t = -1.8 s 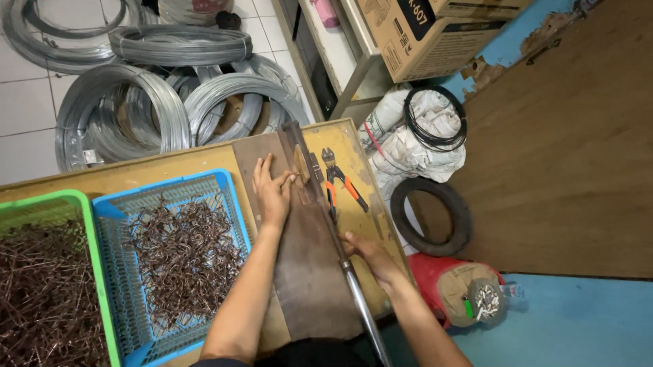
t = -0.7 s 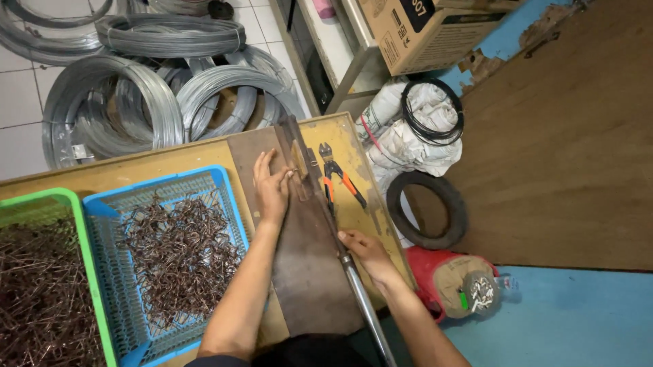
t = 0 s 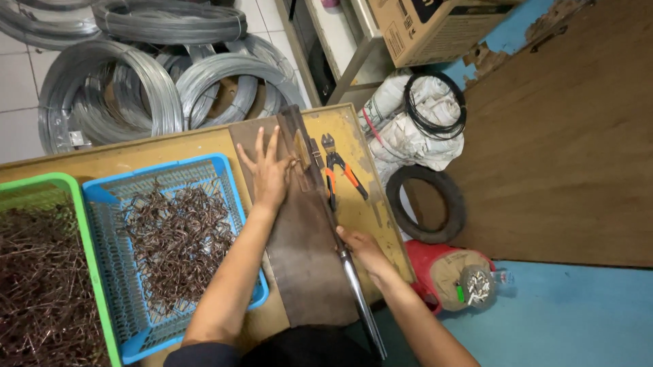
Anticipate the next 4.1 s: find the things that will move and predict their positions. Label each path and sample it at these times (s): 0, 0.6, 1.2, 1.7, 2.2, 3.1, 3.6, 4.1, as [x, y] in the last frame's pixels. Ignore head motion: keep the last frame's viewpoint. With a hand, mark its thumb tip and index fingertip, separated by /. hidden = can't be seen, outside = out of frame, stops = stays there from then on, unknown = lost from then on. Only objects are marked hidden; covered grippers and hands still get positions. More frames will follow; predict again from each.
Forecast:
right hand: [337, 229]/[339, 246] [338, 215]/[323, 254] [336, 214]/[338, 251] [336, 217]/[337, 251] [330, 220]/[331, 257] [333, 220]/[334, 251] [332, 222]/[334, 256] [330, 221]/[331, 256]

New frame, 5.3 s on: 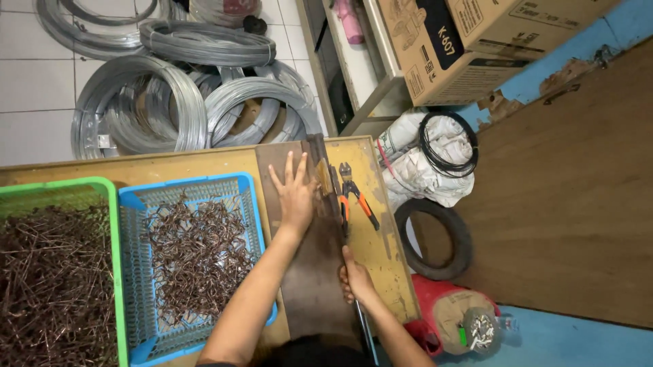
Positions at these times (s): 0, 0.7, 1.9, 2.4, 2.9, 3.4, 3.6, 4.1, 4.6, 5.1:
long metal press lever: [350, 273] [351, 278] [362, 283] [369, 274] [367, 284] [365, 289] [359, 292] [350, 303] [334, 312] [334, 312]
short copper wire piece: hidden hidden hidden [318, 188] [320, 200] [315, 227] [309, 239] [298, 243] [301, 264] [211, 269]
left hand: [320, 186]/[317, 186] [317, 188]/[317, 184] [318, 190]/[319, 186] [319, 191]/[318, 188] [319, 204]/[319, 202] [311, 234]/[310, 231] [304, 245]/[305, 242] [294, 249]/[293, 246] [294, 271]/[294, 269] [193, 293]/[192, 289]
right hand: [348, 246]/[348, 281] [340, 268]/[343, 281] [345, 268]/[359, 275] [349, 259]/[367, 263] [350, 263]/[363, 265] [350, 266]/[362, 267] [345, 272]/[356, 271] [337, 277]/[347, 277] [310, 268]/[308, 252] [207, 263]/[212, 254]

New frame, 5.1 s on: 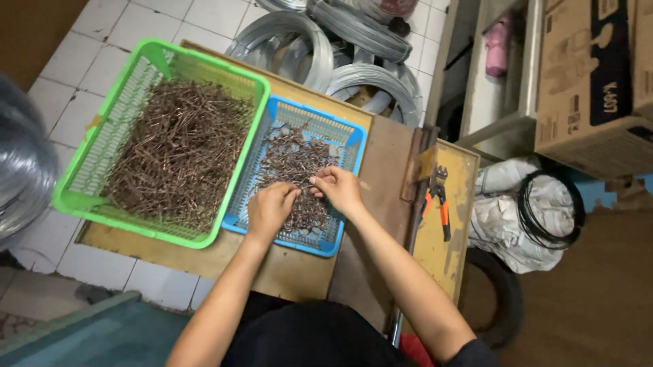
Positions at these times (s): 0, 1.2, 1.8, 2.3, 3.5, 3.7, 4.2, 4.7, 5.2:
long metal press lever: [405, 270] [405, 270] [405, 270] [405, 270] [405, 270] [405, 270] [442, 276] [453, 270] [469, 249]
short copper wire piece: hidden hidden hidden [228, 169] [381, 178] [404, 175] [412, 173] stops
left hand: [296, 193]/[296, 191] [201, 204]/[201, 199] [191, 203]/[187, 191] [210, 203]/[193, 190] [369, 181]/[371, 179] [393, 178]/[393, 177] [400, 175]/[403, 174] [402, 170]/[404, 170] [397, 171]/[399, 169]
right hand: [312, 180]/[317, 176] [250, 177]/[250, 172] [205, 195]/[203, 190] [233, 158]/[234, 154] [420, 201]/[424, 195] [413, 235]/[414, 235] [409, 266]/[407, 271] [422, 260]/[411, 264] [436, 249]/[424, 252]

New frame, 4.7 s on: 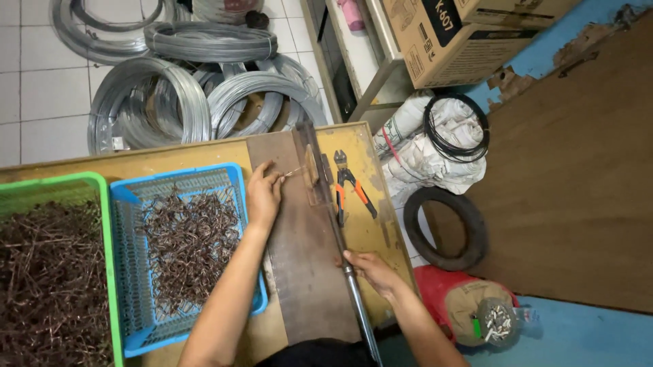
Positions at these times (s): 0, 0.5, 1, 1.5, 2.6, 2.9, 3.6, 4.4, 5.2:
long metal press lever: [348, 267] [334, 254] [325, 255] [327, 250] [321, 249] [319, 247] [312, 240] [312, 229] [307, 231]
left hand: [284, 180]/[285, 178] [281, 182]/[282, 180] [284, 185]/[287, 185] [296, 174]/[295, 172] [303, 169]/[302, 165] stops
right hand: [343, 254]/[339, 260] [342, 242]/[337, 248] [346, 238]/[341, 251] [349, 245]/[345, 253] [335, 240]/[329, 253] [339, 228]/[329, 258] [336, 222]/[331, 258] [332, 227]/[329, 262] [334, 229]/[329, 262]

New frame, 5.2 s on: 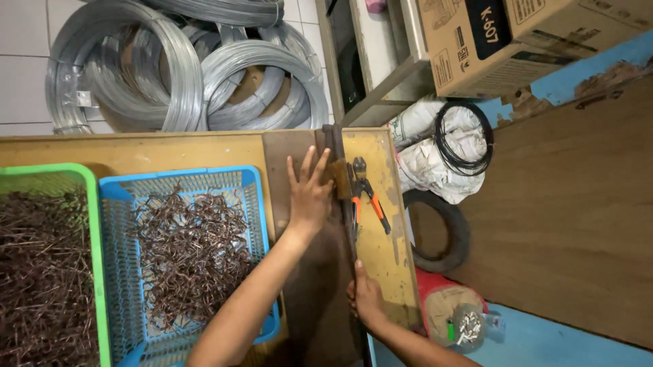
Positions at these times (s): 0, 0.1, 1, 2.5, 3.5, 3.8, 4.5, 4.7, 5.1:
long metal press lever: [360, 290] [360, 290] [366, 300] [372, 312] [377, 323] [392, 334] [399, 341] [400, 343] [391, 336]
short copper wire piece: hidden hidden hidden hidden hidden [337, 194] [337, 204] [338, 204] [331, 234]
left hand: [331, 190]/[335, 184] [330, 189]/[336, 186] [338, 191]/[336, 190] [338, 196]/[335, 194] [335, 197]/[335, 194] [336, 197]/[336, 194] [334, 210]/[335, 206] [335, 210]/[336, 206] [325, 237]/[325, 232]
right hand: [363, 262]/[354, 297] [363, 263]/[354, 296] [361, 266]/[351, 297] [365, 268]/[356, 306] [358, 297]/[373, 297] [368, 298]/[384, 303] [373, 293]/[384, 292] [371, 293]/[381, 292] [367, 296]/[378, 296]

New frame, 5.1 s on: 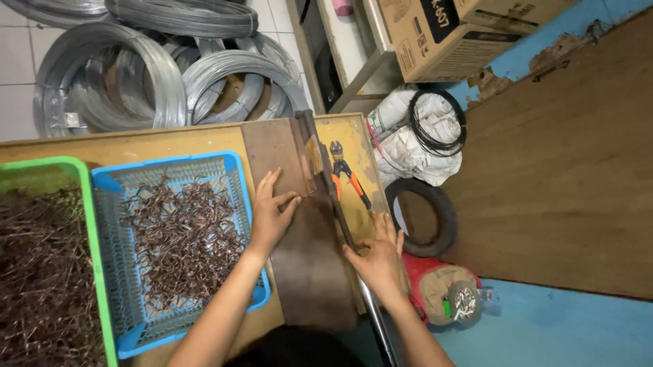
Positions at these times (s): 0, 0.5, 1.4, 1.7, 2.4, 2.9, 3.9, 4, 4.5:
long metal press lever: [358, 267] [343, 272] [311, 303] stops
short copper wire piece: [305, 197] [295, 198] [228, 224] hidden hidden hidden hidden hidden hidden
short copper wire piece: hidden hidden hidden hidden hidden hidden [84, 308] [75, 329] [177, 265]
left hand: [300, 200]/[299, 196] [291, 204]/[289, 200] [204, 261]/[205, 258] [210, 266]/[210, 261] [171, 307]/[172, 306] outside/[45, 365] [64, 352]/[61, 343] [77, 340]/[74, 331] [166, 290]/[166, 275]
right hand: [343, 249]/[355, 250] [332, 253]/[343, 252] [224, 224]/[226, 216] [211, 211]/[212, 209] [207, 223]/[205, 218] [89, 314]/[86, 300] [96, 309]/[76, 299] [92, 330]/[71, 330] [191, 251]/[189, 248]

